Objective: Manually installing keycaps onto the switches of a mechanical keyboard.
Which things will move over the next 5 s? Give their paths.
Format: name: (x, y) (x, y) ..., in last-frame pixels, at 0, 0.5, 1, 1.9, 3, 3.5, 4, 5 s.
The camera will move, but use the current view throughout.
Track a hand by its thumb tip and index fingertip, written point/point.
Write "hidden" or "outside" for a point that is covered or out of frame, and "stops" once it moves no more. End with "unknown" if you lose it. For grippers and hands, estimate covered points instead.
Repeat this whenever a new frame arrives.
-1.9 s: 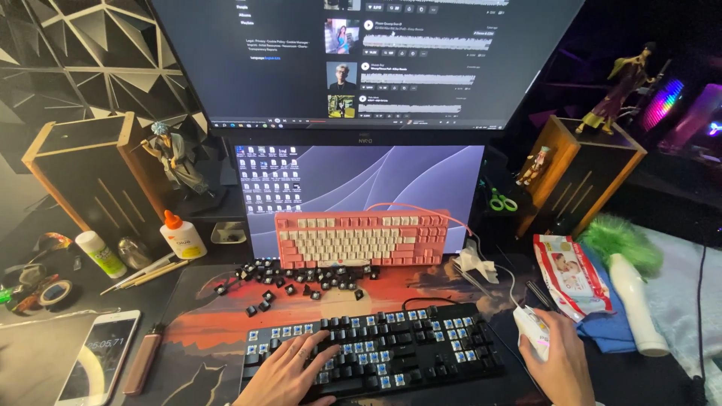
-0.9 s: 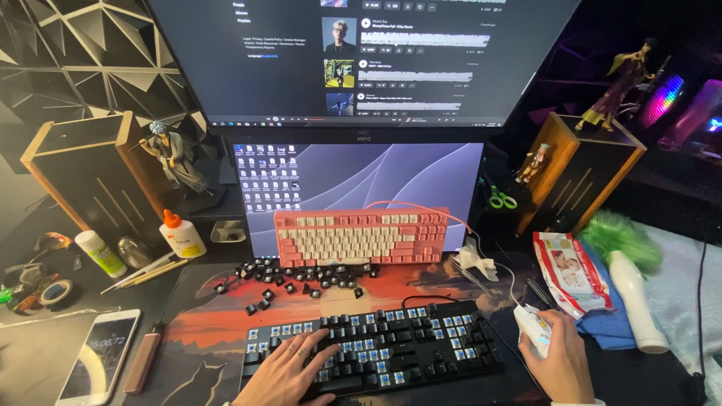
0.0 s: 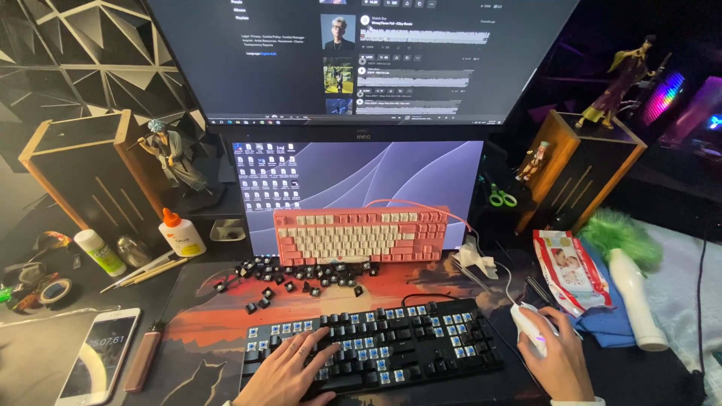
black keycap: hidden hidden hidden (356, 269) (345, 311) (366, 303) (371, 308) (395, 306)
right hand: (524, 338)/(521, 312) (525, 340)/(520, 313) (484, 317)/(482, 292) (360, 279)/(356, 268) (347, 317)/(334, 308) (367, 311)/(355, 303) (371, 318)/(361, 294) (394, 314)/(389, 302)

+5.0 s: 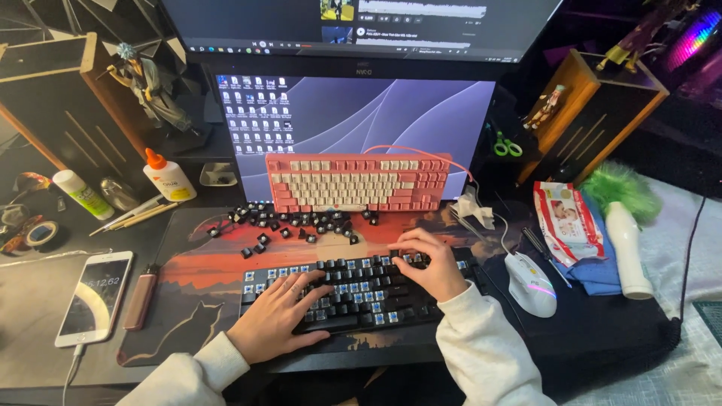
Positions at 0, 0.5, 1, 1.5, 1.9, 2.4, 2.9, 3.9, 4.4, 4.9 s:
black keycap: (394, 253) (393, 284) (383, 293) (382, 293) hidden hidden hidden hidden hidden hidden
black keycap: hidden hidden hidden hidden (348, 226) (340, 229) (359, 257) (449, 260) (445, 259) (442, 261)
right hand: (393, 260)/(388, 248) (394, 289)/(393, 278) (386, 301)/(381, 292) (379, 303)/(380, 297) (359, 235)/(344, 224) (349, 234)/(339, 224) (357, 271)/(348, 251) (448, 267)/(438, 256) stops

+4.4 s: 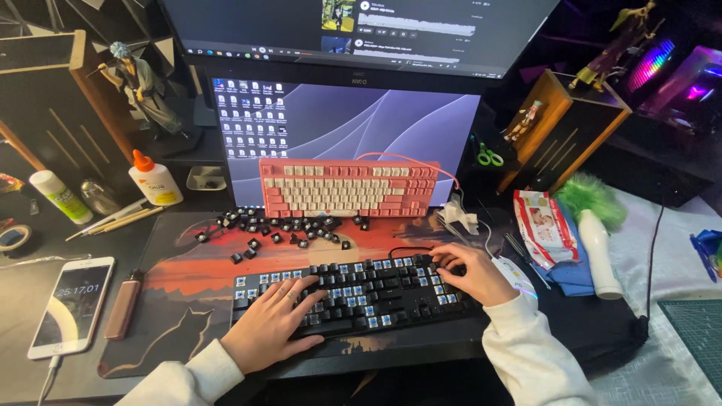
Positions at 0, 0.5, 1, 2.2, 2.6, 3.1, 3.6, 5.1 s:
black keycap: (345, 245) (345, 245) (345, 245) (345, 245) (346, 243) (354, 269) (383, 269) (281, 329)
left hand: (324, 338)/(326, 292) (325, 339)/(327, 293) (324, 339)/(325, 293) (322, 340)/(326, 293) (322, 340)/(327, 293) (322, 341)/(326, 294) (322, 341)/(328, 292) (264, 310)/(263, 282)
right hand: (438, 272)/(428, 255) (435, 273)/(426, 258) (407, 255)/(401, 238) (346, 235)/(350, 231) (340, 248)/(348, 244) (357, 275)/(345, 259) (383, 276)/(372, 266) (279, 336)/(278, 330)

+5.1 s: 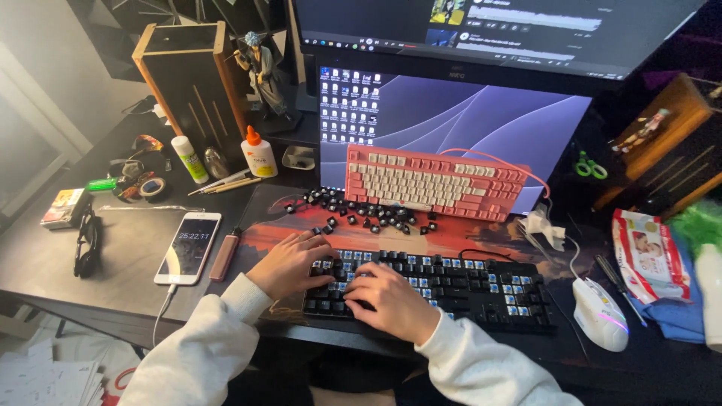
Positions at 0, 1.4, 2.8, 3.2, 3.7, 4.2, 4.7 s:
black keycap: (349, 299) (344, 297) (348, 296) (349, 296) (375, 293) (372, 295) (368, 295)
left hand: (334, 281)/(336, 256) (341, 311)/(337, 259) stops
right hand: (346, 306)/(345, 300) (341, 303)/(352, 292) (346, 303)/(349, 292) (351, 300)/(353, 291) (374, 296)/(375, 289) (371, 298)/(374, 294) (368, 296)/(373, 297)

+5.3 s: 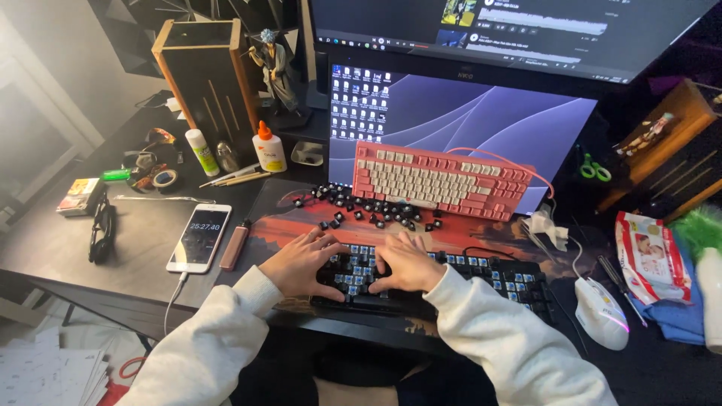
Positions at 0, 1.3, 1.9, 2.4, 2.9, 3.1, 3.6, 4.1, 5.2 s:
black keycap: hidden (352, 248) (409, 257) (339, 243) (331, 247) (328, 253) (335, 254) (337, 256) hidden
left hand: (345, 304)/(345, 254) (345, 304)/(343, 255) (341, 300)/(342, 244) (337, 294)/(330, 241) (330, 285)/(321, 242) (330, 284)/(320, 244) (331, 286)/(317, 248) (331, 285)/(320, 254) (331, 281)/(309, 261)
right hand: (369, 294)/(384, 272) (353, 255)/(349, 237) (409, 264)/(404, 251) (340, 248)/(333, 237) (333, 252)/(331, 242) (327, 257)/(325, 251) (335, 257)/(335, 255) (331, 259)/(339, 261) (328, 232)/(329, 219)

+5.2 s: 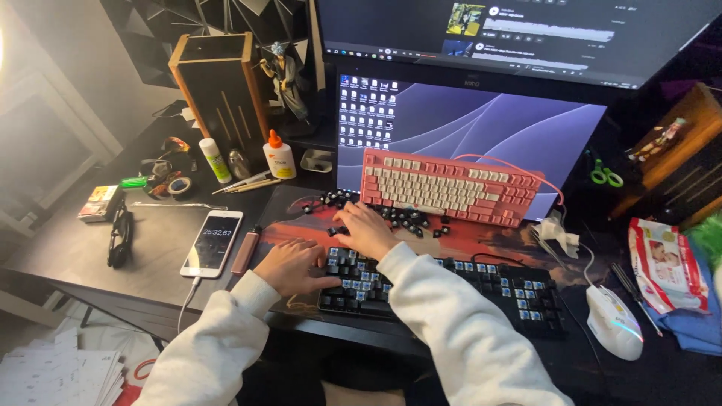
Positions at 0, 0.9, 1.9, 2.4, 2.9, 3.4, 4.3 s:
black keycap: (333, 231) (358, 259) (366, 262) (367, 258) (363, 268) (364, 274) (363, 285)
left hand: (339, 285)/(318, 266) (339, 284)/(316, 268) (349, 268)/(343, 255) (360, 267)/(364, 249) (360, 270)/(366, 223) (348, 267)/(372, 234) (332, 265)/(358, 265)
right hand: (337, 237)/(337, 224) (358, 264)/(345, 258) (364, 259)/(364, 267) (369, 257)/(363, 250) (365, 272)/(359, 261) (365, 277)/(362, 270) (367, 294)/(364, 291)

